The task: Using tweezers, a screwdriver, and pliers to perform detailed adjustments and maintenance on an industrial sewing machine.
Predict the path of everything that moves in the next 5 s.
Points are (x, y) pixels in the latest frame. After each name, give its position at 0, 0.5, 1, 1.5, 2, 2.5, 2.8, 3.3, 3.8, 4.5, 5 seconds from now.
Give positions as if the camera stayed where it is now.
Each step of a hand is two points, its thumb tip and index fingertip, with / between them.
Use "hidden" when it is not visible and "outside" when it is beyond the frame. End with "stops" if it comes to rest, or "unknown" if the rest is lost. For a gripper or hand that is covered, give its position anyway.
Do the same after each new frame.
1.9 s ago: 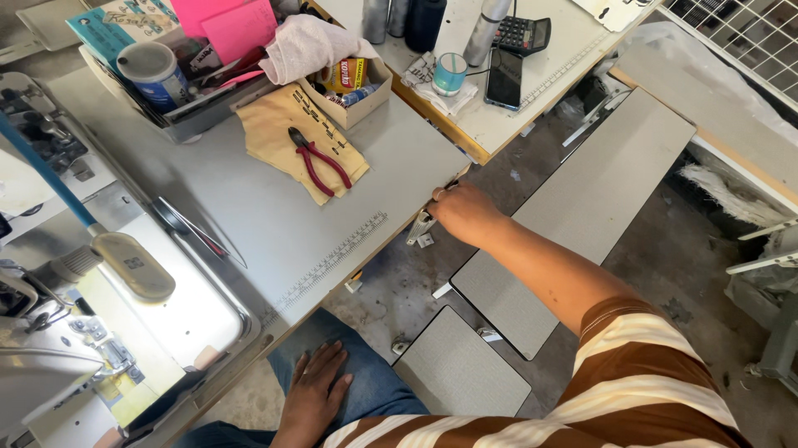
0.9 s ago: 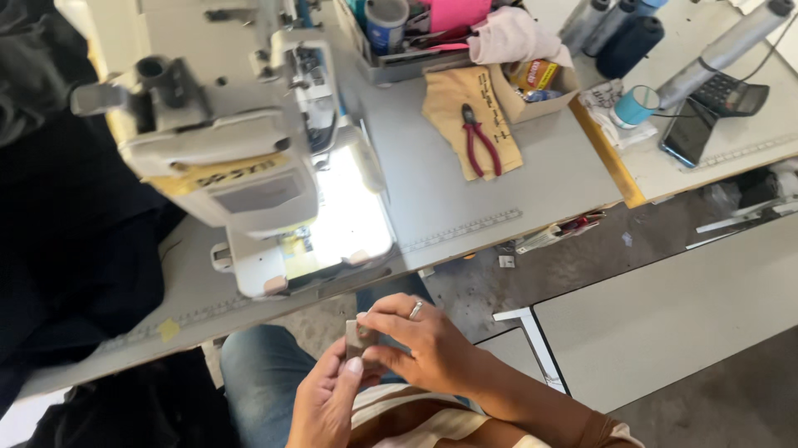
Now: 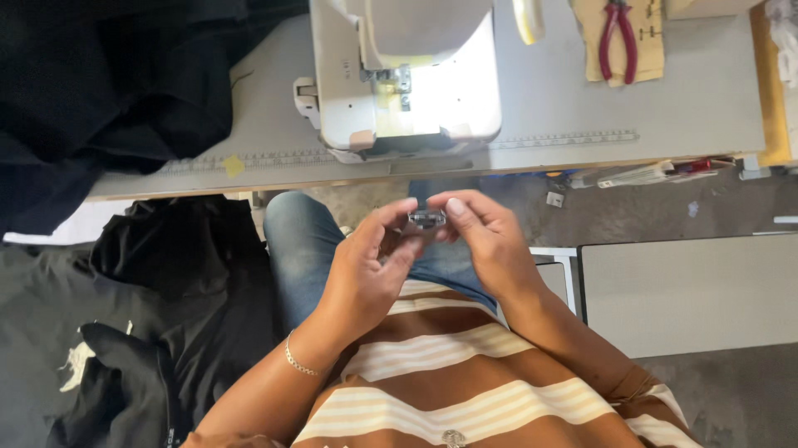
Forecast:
small grey needle case: (426, 220) (421, 208) (415, 201) (422, 202) (424, 208) (433, 209) (448, 245) (521, 160) (594, 75) (594, 75) (557, 142)
left hand: (416, 250)/(413, 211) (415, 237)/(410, 199) (412, 234)/(414, 200) (416, 235)/(420, 204) (413, 244)/(414, 208) (417, 240)/(413, 193) (445, 262)/(459, 221) (599, 89)/(604, 74) (564, 187)/(575, 169) (505, 220)/(534, 202) (357, 168)/(366, 160)
right hand: (455, 210)/(436, 207) (429, 227)/(434, 209) (431, 227)/(437, 219) (431, 229)/(437, 224) (433, 240)/(440, 235) (470, 216)/(476, 215) (617, 162)/(624, 159) (666, 205)/(676, 195) (563, 187)/(560, 179) (563, 129)/(600, 94) (571, 166)/(574, 146)

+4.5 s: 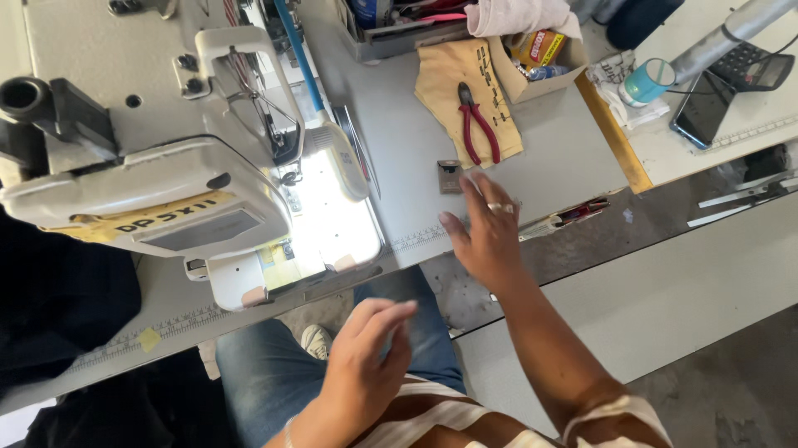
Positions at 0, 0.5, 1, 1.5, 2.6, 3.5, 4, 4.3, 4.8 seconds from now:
small grey needle case: (449, 177) (451, 227) (493, 104) stops
black and orange screwdriver: hidden hidden hidden hidden hidden (461, 253) (464, 254) (466, 268) (576, 412)
left hand: (400, 332)/(415, 314) (237, 336)/(244, 327) (255, 301)/(245, 293) (157, 292)/(154, 275) (376, 357)/(380, 333) (420, 198)/(429, 186) (424, 195)/(430, 184) (438, 195)/(436, 190) (466, 235)/(479, 192)
right hand: (444, 222)/(463, 189) (466, 248)/(459, 233) (450, 195)/(456, 185) (470, 250)/(447, 253) (421, 228)/(405, 219) (463, 216)/(449, 219) (469, 216)/(453, 218) (468, 256)/(459, 268) (584, 422)/(561, 397)

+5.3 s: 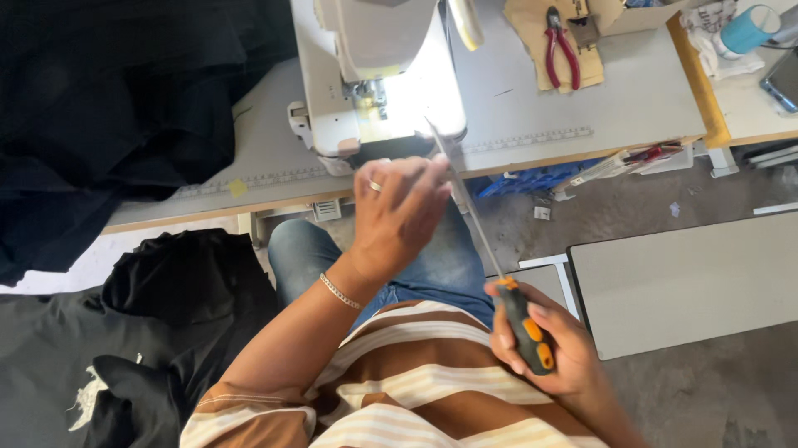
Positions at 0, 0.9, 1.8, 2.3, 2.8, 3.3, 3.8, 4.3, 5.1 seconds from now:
black and orange screwdriver: (505, 284) (416, 272) (396, 263) (379, 264) (384, 266) (431, 259) (532, 246) (522, 69) (544, 55)
left hand: (447, 190)/(446, 171) (414, 148)/(406, 122) (415, 147)/(406, 118) (418, 146)/(403, 114) (420, 145)/(402, 111) (431, 152)/(403, 107) (405, 159)/(395, 133) (380, 161)/(373, 141) (369, 155)/(376, 141)
right hand: (535, 317)/(491, 297) (475, 303)/(428, 296) (470, 303)/(422, 292) (459, 304)/(412, 292) (439, 308)/(426, 285) (472, 301)/(483, 262) (545, 293)/(560, 253) (522, 108)/(531, 79) (572, 41)/(574, 38)

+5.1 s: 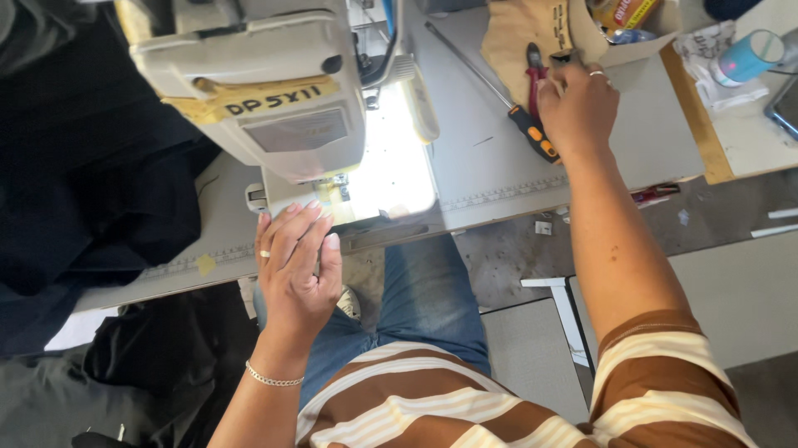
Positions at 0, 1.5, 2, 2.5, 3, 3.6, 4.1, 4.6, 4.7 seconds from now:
red-handled pliers: (537, 80) (604, 45) (373, 269) (363, 236) (360, 237) (357, 240) stops
left hand: (326, 241)/(332, 227) (320, 243)/(331, 232) (338, 249)/(337, 239) (349, 234)/(336, 209) (342, 233)/(333, 210) (342, 216)/(337, 209) stops
right hand: (549, 86)/(552, 82) (606, 54)/(601, 59) (372, 291)/(353, 272) (358, 257)/(346, 237) (357, 259)/(344, 237) (347, 251)/(332, 230) (340, 249)/(329, 232) (344, 255)/(334, 233) (346, 253)/(336, 235)

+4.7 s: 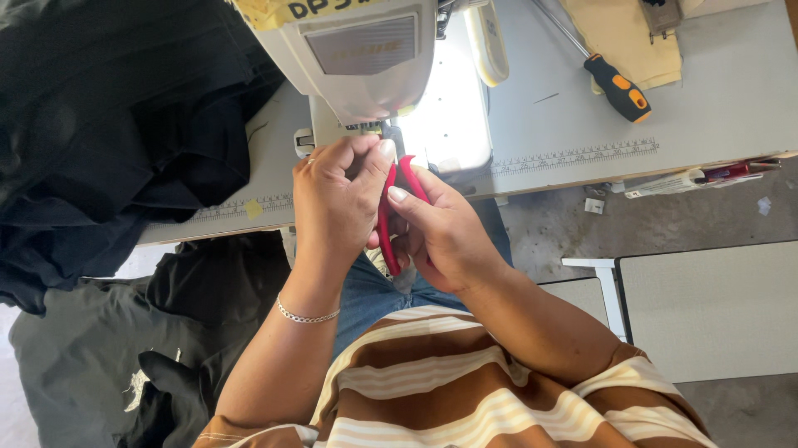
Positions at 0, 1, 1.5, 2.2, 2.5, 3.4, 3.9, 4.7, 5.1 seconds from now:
red-handled pliers: (398, 188) (406, 223) (417, 256) (667, 51) (627, 10) stops
left hand: (391, 152)/(386, 157) (372, 204)/(362, 156) (387, 265)/(396, 225) (465, 302)/(464, 265) (477, 289)/(475, 260) (456, 282)/(457, 258) (393, 263)/(387, 258) stops
right hand: (391, 199)/(382, 181) (403, 246)/(390, 240) (434, 285)/(411, 264) (666, 69)/(666, 83) (647, 62)/(639, 72) (715, 225)/(734, 220) (748, 173)/(748, 170) (544, 127)/(557, 93) (517, 175)/(542, 121)

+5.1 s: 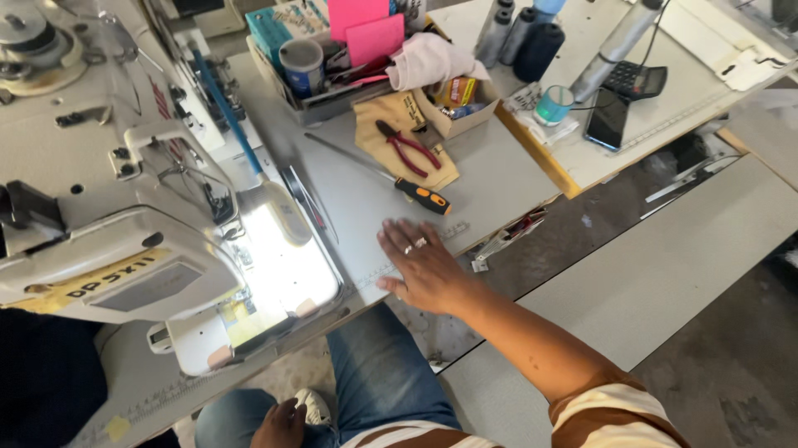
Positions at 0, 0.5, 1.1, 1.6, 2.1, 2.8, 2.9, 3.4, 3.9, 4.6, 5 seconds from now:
thin sewing machine needle: hidden hidden hidden hidden (324, 389) (330, 389) hidden hidden hidden (256, 310) (272, 328)
left hand: (310, 407)/(302, 398) (312, 390)/(305, 384) (349, 396)/(347, 373) (333, 398)/(334, 394) (326, 397)/(320, 386) (317, 395)/(319, 392) (327, 396)/(326, 393) (326, 410)/(332, 404) (218, 358)/(202, 348) (244, 327)/(243, 317) (248, 331)/(254, 334)
right hand: (378, 287)/(381, 239) (406, 295)/(396, 291) (349, 381)/(354, 377) (338, 393)/(339, 391) (335, 392)/(338, 391) (341, 406)/(333, 381) (339, 407)/(336, 389) (334, 413)/(335, 411) (350, 382)/(347, 374) (352, 394)/(352, 384) (330, 377)/(319, 380)

